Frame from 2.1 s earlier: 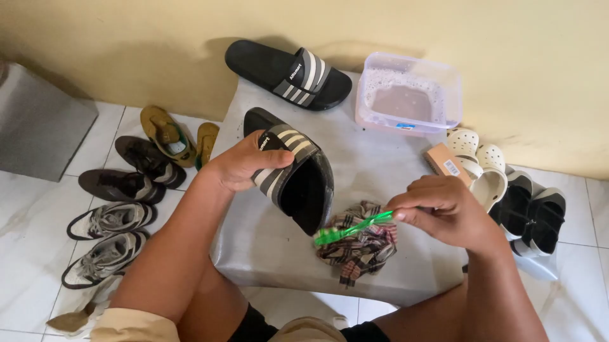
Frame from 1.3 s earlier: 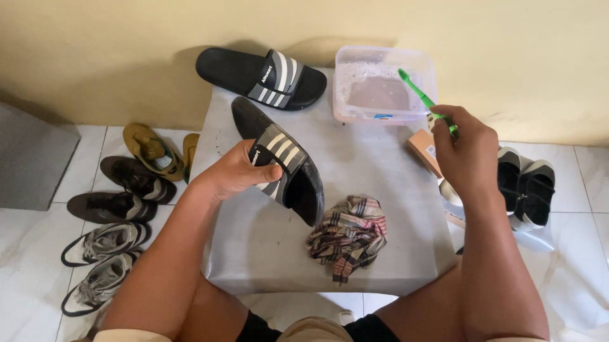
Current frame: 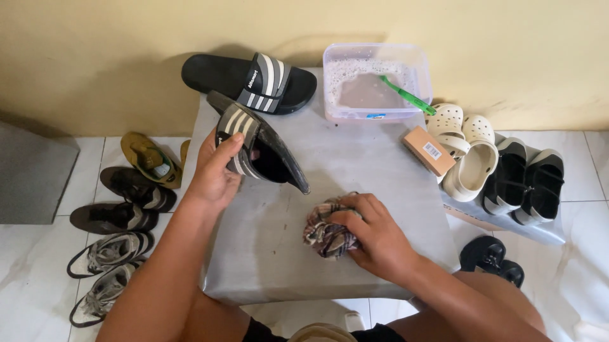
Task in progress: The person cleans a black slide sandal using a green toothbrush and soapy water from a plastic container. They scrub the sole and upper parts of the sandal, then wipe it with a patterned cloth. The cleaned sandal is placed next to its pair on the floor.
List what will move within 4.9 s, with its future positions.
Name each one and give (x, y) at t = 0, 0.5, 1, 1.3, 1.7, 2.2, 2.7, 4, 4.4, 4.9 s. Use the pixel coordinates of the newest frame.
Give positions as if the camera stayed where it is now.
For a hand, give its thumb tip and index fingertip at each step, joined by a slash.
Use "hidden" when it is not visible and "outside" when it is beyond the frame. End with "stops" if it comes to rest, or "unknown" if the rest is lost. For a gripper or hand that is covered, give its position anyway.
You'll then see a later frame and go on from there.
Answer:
black slide sandal with striped strap: (255, 141) (283, 153) (287, 157) (289, 161) (295, 162) (305, 180) (313, 188) (316, 234) (319, 228) (313, 215)
plaid cloth: (331, 228) (330, 217) (331, 222) (333, 225) (337, 227) (335, 207) (352, 166) (332, 224) (333, 207) (340, 160)
left hand: (237, 140)/(245, 127) (263, 150)/(268, 139) (272, 157)/(276, 144) (280, 164)/(282, 149) (291, 180)/(292, 158) (306, 208)/(315, 179) (314, 213)/(322, 191) (313, 235)/(318, 236) (316, 237)/(311, 233) (302, 231)/(307, 229)
right hand: (349, 244)/(332, 219) (325, 233)/(322, 218) (331, 249)/(329, 211) (333, 255)/(333, 211) (336, 253)/(334, 208) (331, 215)/(333, 190) (348, 173)/(355, 156) (328, 232)/(332, 211) (330, 211)/(336, 193) (331, 171)/(342, 156)

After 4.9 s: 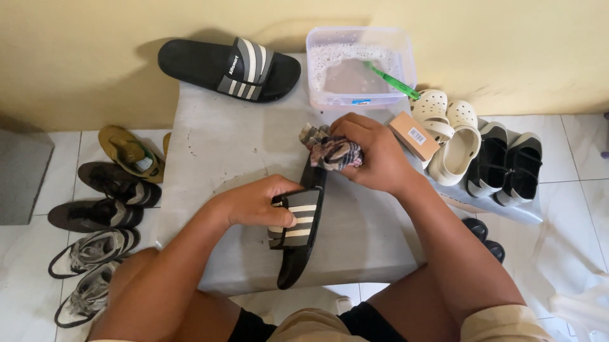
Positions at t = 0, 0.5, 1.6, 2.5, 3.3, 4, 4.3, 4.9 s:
black slide sandal with striped strap: (305, 206) (284, 177) (285, 181) (290, 182) (290, 185) (281, 186) (273, 195) (282, 186)
plaid cloth: (332, 149) (322, 156) (312, 157) (343, 129) (356, 127) (337, 128) (305, 169) (324, 157)
left hand: (294, 222)/(300, 220) (273, 163)/(291, 159) (295, 166)/(292, 166) (292, 174)/(293, 173) (291, 181)/(291, 178) (284, 173)/(285, 177) (292, 171)/(292, 177) (288, 167)/(291, 167)
right hand: (323, 160)/(334, 145) (322, 161)/(314, 141) (316, 167)/(314, 149) (344, 141)/(345, 128) (355, 132)/(357, 115) (327, 135)/(331, 123) (298, 180)/(304, 156) (316, 176)/(312, 151)

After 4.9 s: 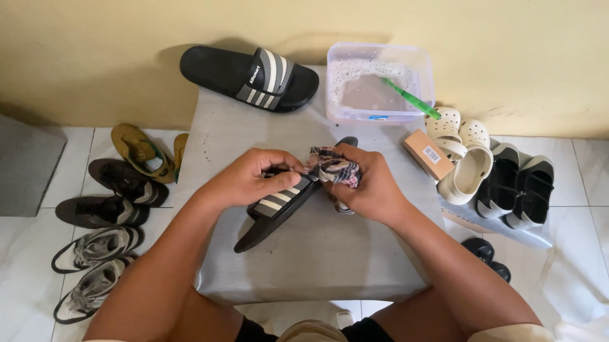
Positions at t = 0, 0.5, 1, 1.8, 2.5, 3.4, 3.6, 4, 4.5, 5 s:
black slide sandal with striped strap: (292, 197) (289, 197) (291, 193) (285, 194) (290, 181) (302, 178) (302, 176) (299, 177) (291, 176) (291, 178)
green toothbrush: (411, 98) (411, 98) (411, 98) (411, 98) (411, 98) (400, 96) (400, 104) (396, 105) (421, 91) (308, 202)
plaid cloth: (336, 170) (332, 179) (309, 220) (305, 218) (356, 231) stops
left hand: (299, 178)/(301, 178) (301, 171)/(303, 179) (295, 163)/(297, 174) (299, 165)/(303, 175) (277, 144)/(282, 149) (273, 148)/(279, 170) (278, 144)/(283, 168) (275, 143)/(285, 161) (267, 142)/(270, 166) (261, 143)/(278, 158)
right hand: (327, 188)/(323, 163) (324, 188)/(320, 169) (314, 212)/(308, 208) (301, 200)/(302, 202) (373, 200)/(369, 154) (417, 103)/(412, 100) (413, 102)/(412, 104) (411, 112)/(424, 117) (449, 112)/(446, 103) (325, 190)/(329, 195)

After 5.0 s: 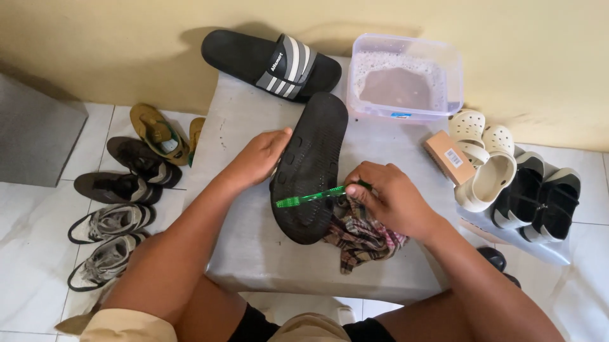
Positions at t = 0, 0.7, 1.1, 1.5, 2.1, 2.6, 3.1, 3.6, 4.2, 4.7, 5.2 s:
green toothbrush: (325, 194) (327, 176) (333, 162) (325, 182) (330, 179) (343, 149) (333, 181) (334, 163) (324, 180) (326, 201) (326, 178)
left hand: (283, 129)/(298, 146) (286, 133)/(295, 158) (286, 131)/(296, 156) (287, 130)/(296, 154) (286, 131)/(298, 155) (285, 130)/(300, 149) (286, 130)/(301, 148) (286, 130)/(300, 151) (289, 131)/(299, 154) (288, 131)/(300, 151) (287, 130)/(300, 148)
right hand: (344, 183)/(348, 188) (347, 170)/(346, 176) (353, 161)/(354, 165) (344, 172)/(345, 180) (350, 173)/(348, 181) (365, 151)/(363, 158) (352, 170)/(354, 184) (354, 161)/(356, 170) (343, 171)/(350, 181) (341, 185)/(350, 196) (345, 171)/(353, 178)

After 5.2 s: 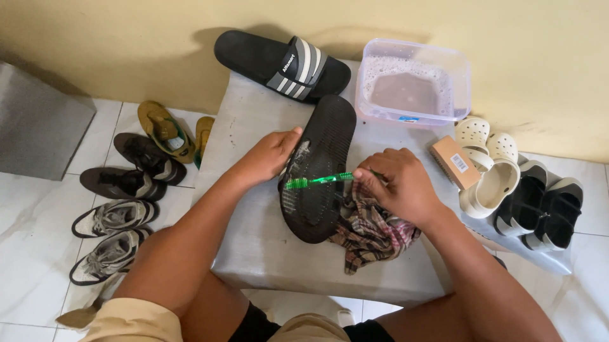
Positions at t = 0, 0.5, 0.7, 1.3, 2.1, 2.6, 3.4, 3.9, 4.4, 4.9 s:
black slide sandal with striped strap: (317, 168) (317, 168) (318, 168) (318, 168) (318, 169) (319, 169) (318, 168) (318, 166) (317, 123) (319, 124)
green toothbrush: (334, 178) (333, 195) (338, 194) (334, 199) (340, 187) (349, 168) (354, 153) (346, 174) (341, 172) (353, 168)
left hand: (296, 130)/(308, 148) (297, 131)/(306, 152) (296, 130)/(306, 151) (297, 130)/(307, 150) (297, 129)/(307, 153) (297, 132)/(306, 154) (295, 131)/(306, 151) (298, 127)/(312, 146) (289, 100)/(305, 105) (292, 100)/(305, 118)
right hand: (353, 171)/(361, 179) (349, 179)/(364, 191) (352, 184)/(368, 192) (347, 186)/(363, 191) (352, 176)/(366, 186) (367, 162)/(379, 174) (375, 150)/(382, 166) (365, 163)/(378, 174) (358, 161)/(372, 172) (370, 157)/(384, 168)

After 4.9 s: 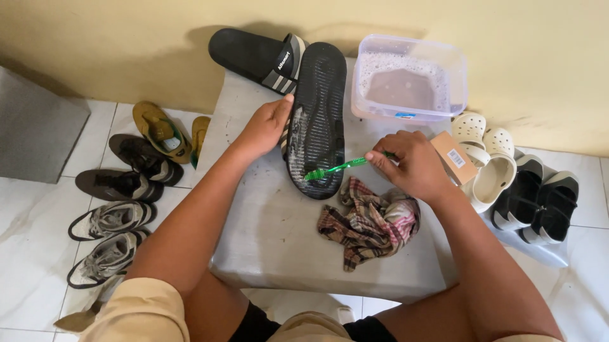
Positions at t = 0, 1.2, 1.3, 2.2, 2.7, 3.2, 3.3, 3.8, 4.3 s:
green toothbrush: (350, 163) (356, 177) (360, 177) (365, 171) (432, 103) (440, 97) (438, 102) (444, 99) (439, 90)
left hand: (289, 97)/(302, 116) (290, 98)/(299, 124) (290, 99)/(299, 124) (298, 96)/(300, 134) (302, 98)/(290, 134) stops
right hand: (367, 153)/(380, 163) (369, 169)/(382, 173) (374, 166)/(387, 172) (381, 160)/(389, 164) (453, 114)/(452, 110) (468, 93)/(460, 98) (454, 97)/(450, 105) (472, 91)/(458, 100) (446, 123)/(442, 105)

